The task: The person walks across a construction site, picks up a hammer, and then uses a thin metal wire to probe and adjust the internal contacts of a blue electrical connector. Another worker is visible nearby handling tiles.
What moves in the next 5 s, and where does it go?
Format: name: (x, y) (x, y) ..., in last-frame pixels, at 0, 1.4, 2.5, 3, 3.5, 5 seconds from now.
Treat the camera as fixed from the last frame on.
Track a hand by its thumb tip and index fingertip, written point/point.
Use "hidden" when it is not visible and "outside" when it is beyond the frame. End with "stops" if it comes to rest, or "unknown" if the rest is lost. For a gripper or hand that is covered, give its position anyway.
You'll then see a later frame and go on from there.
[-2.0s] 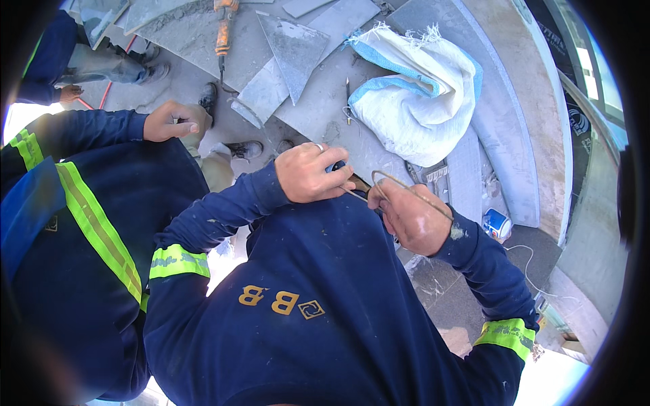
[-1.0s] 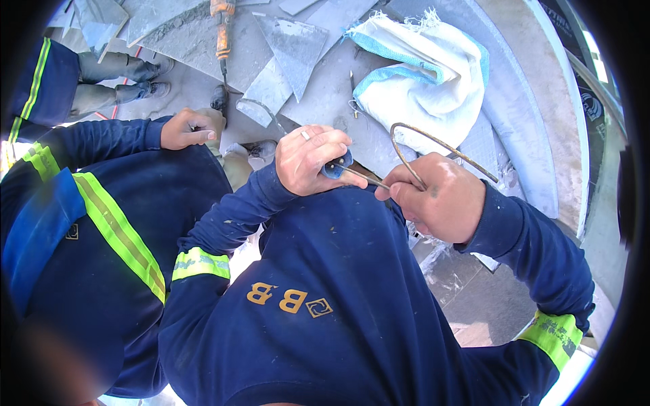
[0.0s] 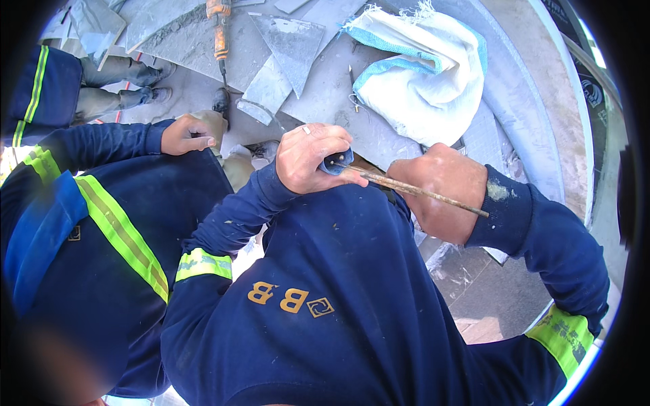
blue electrical plug connector: (335, 161) (324, 149) (324, 150) (333, 165) (337, 165) (346, 171)
bent thin metal wire: (411, 189) (362, 223) (380, 199) (376, 221) (377, 233) (419, 151)
left hand: (364, 184)/(346, 143) (347, 151)/(333, 132) (347, 163)/(339, 135) (348, 178)/(351, 150) (349, 184)/(351, 171) (359, 185)/(360, 173)
right hand: (412, 194)/(416, 193) (394, 194)/(391, 172) (401, 159)/(391, 154) (400, 191)/(405, 179) (394, 206)/(394, 191) (389, 212)/(378, 199)

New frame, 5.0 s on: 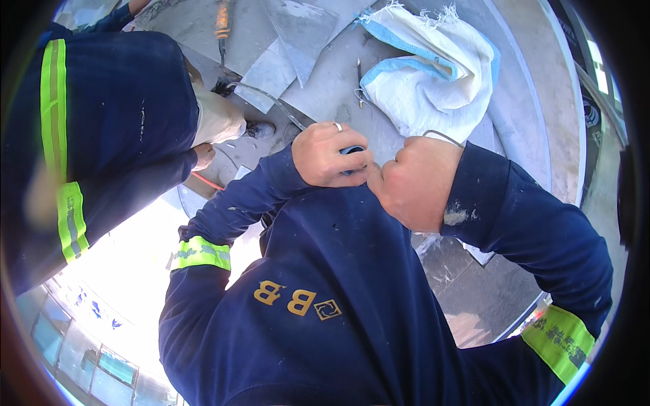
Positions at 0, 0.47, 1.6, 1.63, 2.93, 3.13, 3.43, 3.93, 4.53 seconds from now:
blue electrical plug connector: (350, 153) (351, 149) (354, 155) (354, 154) (359, 127) (356, 127) (361, 140) (306, 97) (282, 50)
bent thin metal wire: (435, 133) (437, 176) (410, 152) (416, 172) (392, 205) (416, 198) (376, 138) (339, 61) hidden
left hand: (362, 171)/(367, 155) (364, 167)/(370, 150) (370, 161)/(377, 127) (370, 162)/(376, 129) (368, 141)/(371, 129) (367, 144)/(370, 130) (375, 154)/(380, 124) (294, 159)/(280, 41) (307, 80)/(279, 29)
right hand: (398, 197)/(387, 182) (499, 224)/(478, 236) (392, 183)/(386, 173) (391, 184)/(389, 181) (409, 145)/(384, 144) (408, 158)/(389, 146) (412, 158)/(385, 135) (304, 141)/(323, 86) outside

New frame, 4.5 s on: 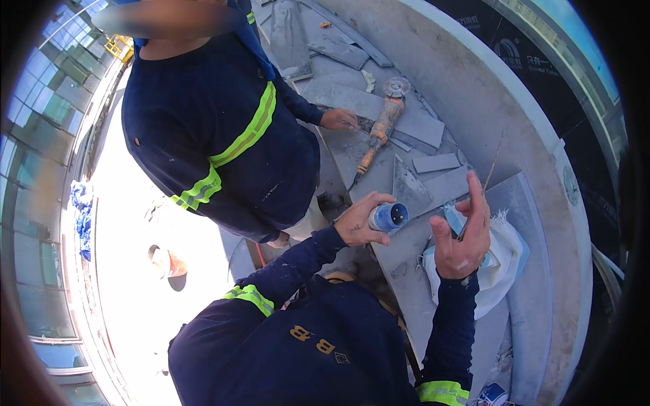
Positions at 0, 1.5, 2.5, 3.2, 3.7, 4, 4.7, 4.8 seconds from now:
blue electrical plug connector: (388, 216) (383, 219) (387, 229) (394, 215) (402, 207) (404, 199) (414, 195) (412, 198)
bent thin metal wire: (489, 178) (417, 229) (411, 240) (470, 194) (452, 157) (459, 148) (482, 185) (476, 182)
left hand: (392, 242)/(393, 202) (391, 230)/(393, 198) (386, 241)/(397, 210) (402, 223)/(397, 193) (411, 218)/(404, 186) (414, 209)/(406, 178) (422, 207)/(413, 174) (422, 215)/(413, 182)
right hand: (430, 213)/(469, 179) (431, 247)/(426, 233) (434, 272)/(427, 247) (440, 200)/(461, 184) (450, 175)/(460, 158) (455, 169)/(462, 151) (475, 158)/(503, 156) (475, 156)/(501, 152)

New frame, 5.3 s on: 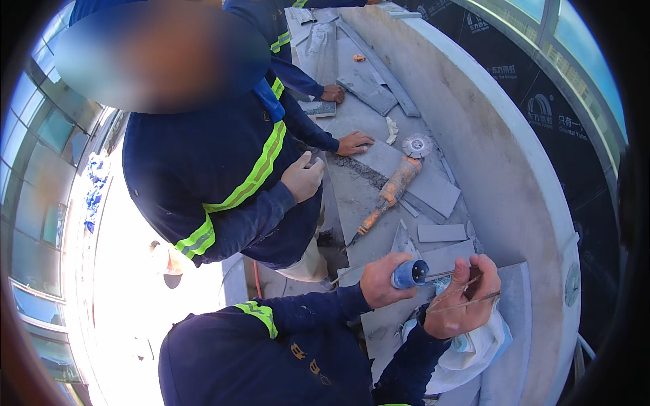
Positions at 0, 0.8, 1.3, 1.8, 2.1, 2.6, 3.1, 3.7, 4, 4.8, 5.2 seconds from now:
blue electrical plug connector: (409, 274) (404, 277) (395, 301) (390, 291) (391, 292) (396, 285) (397, 286) (399, 283) (394, 284) (392, 292) (389, 291)
bent thin metal wire: (465, 290) (459, 296) (483, 319) (470, 317) (479, 304) (481, 271) (471, 256) (450, 261) (449, 258) (437, 330) (476, 313)
left hand: (413, 287)/(412, 258) (407, 294)/(404, 261) (399, 322)/(408, 288) (403, 306)/(399, 275) (402, 304)/(397, 274) (408, 296)/(400, 266) (410, 297)/(400, 267) (407, 296)/(399, 263) (401, 295)/(395, 265) (400, 302)/(395, 271) (403, 294)/(388, 267)
right hand: (462, 259)/(481, 256) (468, 284)/(464, 260) (474, 330)/(461, 287) (495, 312)/(478, 295) (455, 308)/(468, 286) (452, 301)/(456, 283) (439, 290)/(444, 273) (446, 296)/(449, 275) (439, 280)/(471, 262) (435, 300)/(451, 307) (446, 315)/(477, 325)

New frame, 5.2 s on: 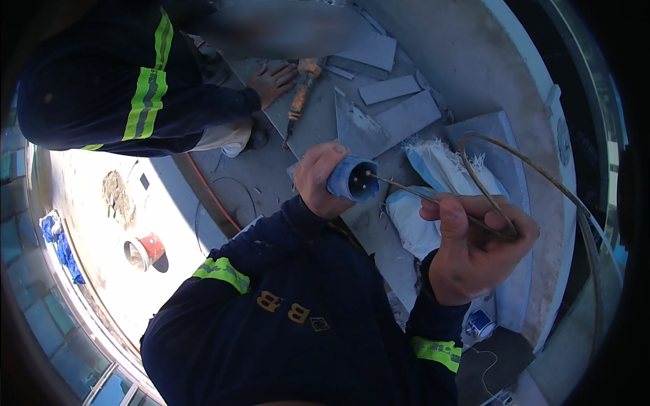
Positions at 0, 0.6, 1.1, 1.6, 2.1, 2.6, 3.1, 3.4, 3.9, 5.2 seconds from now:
blue electrical plug connector: (353, 179) (357, 179) (361, 178) (366, 179) (366, 163) (357, 195) (345, 191) (349, 195) (353, 190) (355, 187)
bent thin metal wire: (487, 195) (467, 205) (464, 200) (454, 154) (477, 149) (453, 235) (395, 291) (393, 283) (410, 259) (449, 207)
left hand: (373, 175)/(339, 151) (377, 181)/(345, 152) (380, 178)/(353, 150) (374, 197)/(368, 155) (373, 175)/(361, 138) (366, 196)/(366, 168) (347, 211)/(361, 170) (345, 210)/(363, 170) (354, 200)/(364, 164) (350, 201)/(371, 167)
right hand: (447, 204)/(492, 210) (445, 202)/(467, 212) (436, 196)/(459, 212) (442, 167)/(462, 170) (472, 174)/(475, 151) (446, 244)/(432, 224) (437, 264)/(422, 236) (411, 276)/(405, 217) (431, 221)/(410, 212) (419, 254)/(410, 227)

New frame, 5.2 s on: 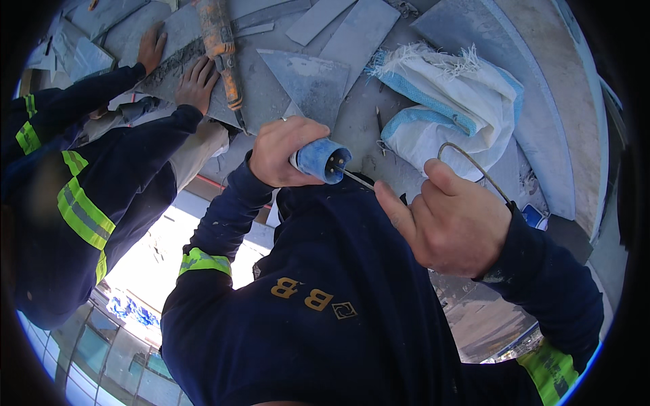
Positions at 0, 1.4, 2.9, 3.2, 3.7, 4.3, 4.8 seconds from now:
blue electrical plug connector: (323, 160) (348, 150) (373, 166) (370, 156) (374, 159) (371, 144) (398, 127)
bent thin metal wire: (447, 146) (464, 105) (467, 219) (503, 212) (498, 198) (535, 162) (424, 76)
left hand: (328, 175)/(327, 131) (372, 156)/(340, 120) (386, 171)/(365, 133) (386, 164)/(365, 126) (392, 169)/(368, 125) (392, 164)/(364, 112) (403, 160)/(388, 106)
right hand: (424, 222)/(403, 190) (421, 191)/(486, 135) (491, 211)/(513, 175) (480, 206)/(505, 167) (440, 214)/(454, 190) (563, 209)/(555, 165) (394, 120)/(411, 99)

